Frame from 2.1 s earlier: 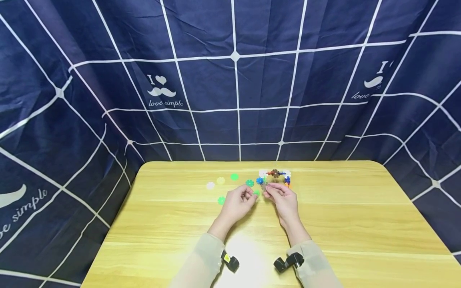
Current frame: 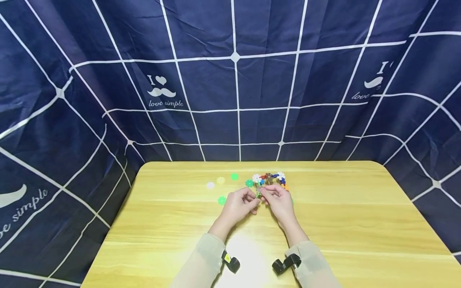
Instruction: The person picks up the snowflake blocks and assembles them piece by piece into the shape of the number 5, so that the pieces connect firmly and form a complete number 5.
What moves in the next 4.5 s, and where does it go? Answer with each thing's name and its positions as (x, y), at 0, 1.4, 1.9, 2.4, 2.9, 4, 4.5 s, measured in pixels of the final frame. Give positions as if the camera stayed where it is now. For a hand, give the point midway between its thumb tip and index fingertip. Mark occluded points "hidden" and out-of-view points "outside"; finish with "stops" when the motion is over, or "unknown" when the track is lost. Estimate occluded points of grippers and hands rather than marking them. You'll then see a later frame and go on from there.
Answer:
green snowflake block: (222, 200) (222, 200) (222, 200) (221, 198) (232, 192) (254, 200) (255, 199)
left hand: (266, 202) (229, 200) (230, 202) (229, 200) (239, 194) (261, 203) (261, 203)

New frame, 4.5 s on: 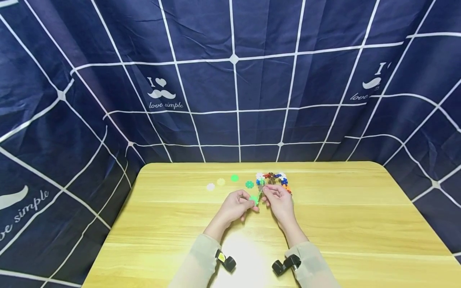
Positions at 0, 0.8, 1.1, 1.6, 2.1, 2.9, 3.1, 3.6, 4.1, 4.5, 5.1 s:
multicolored snowflake block chain: (272, 177) (271, 177) (271, 177) (272, 178) (270, 177) (270, 179) (266, 177) (261, 177) (256, 176) stops
left hand: (261, 204) (261, 203) (260, 203) (260, 203) (260, 203) (259, 203) (262, 205) (259, 203) (261, 204) (242, 189) (235, 195)

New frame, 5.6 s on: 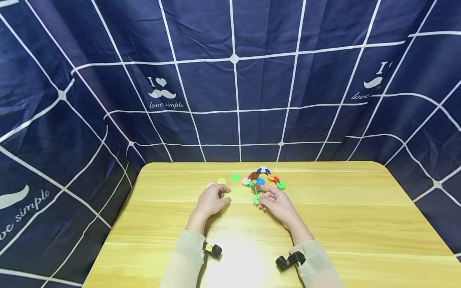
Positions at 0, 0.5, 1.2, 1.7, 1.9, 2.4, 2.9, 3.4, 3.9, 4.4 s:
yellow snowflake block: (228, 194) (229, 195) (233, 194) (249, 196) (254, 199) (256, 198) stops
left hand: (236, 197) (235, 197) (239, 196) (254, 201) (259, 205) (261, 206) stops

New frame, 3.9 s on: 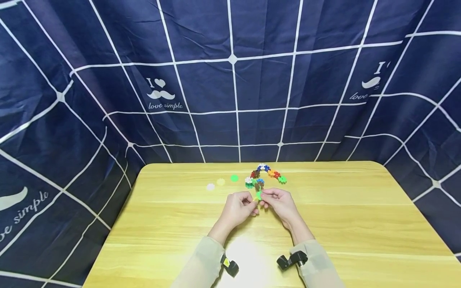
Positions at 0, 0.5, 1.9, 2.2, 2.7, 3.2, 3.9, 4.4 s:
green snowflake block: (259, 195) (259, 196) (260, 194) (266, 191) stops
yellow snowflake block: (257, 201) (258, 201) (258, 201) (265, 198) stops
white snowflake block: (210, 187) (210, 187) (210, 187) (210, 187) (210, 187) (211, 188) (224, 192) (249, 201)
left hand: (263, 206) (262, 207) (265, 206) (253, 198) (215, 185) (217, 189) (231, 193) (255, 205)
right hand: (268, 195) (268, 196) (269, 194) (276, 192) stops

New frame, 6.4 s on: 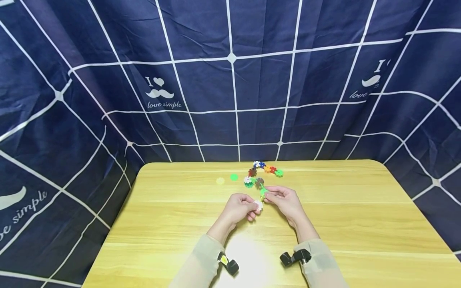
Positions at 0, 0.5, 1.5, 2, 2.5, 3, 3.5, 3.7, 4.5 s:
yellow snowflake block: (262, 198) (262, 199) (265, 197) (270, 194) (270, 193) (269, 193) (266, 193) stops
white snowflake block: (259, 206) (259, 206) (263, 204) (267, 200) (269, 199) (267, 199) (264, 199) stops
dark green snowflake block: (249, 184) (249, 184) (249, 184) (249, 184) (248, 185) (244, 197) (251, 203) (255, 205) (257, 202)
left hand: (265, 208) (266, 207) (269, 207) (256, 190) (256, 185) (252, 198) (256, 205) (259, 205) (262, 207)

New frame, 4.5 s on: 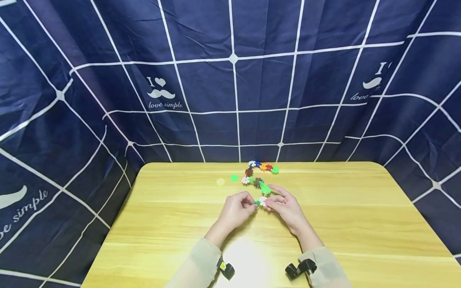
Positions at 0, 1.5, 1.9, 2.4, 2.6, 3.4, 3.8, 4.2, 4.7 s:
yellow snowflake block: (220, 182) (220, 182) (220, 182) (221, 186) (221, 187) (222, 192) (222, 193) (226, 195) (248, 206)
left hand: (262, 208) (258, 203) (229, 184) (229, 187) (228, 188) (231, 195) (231, 196) (231, 197) (251, 206)

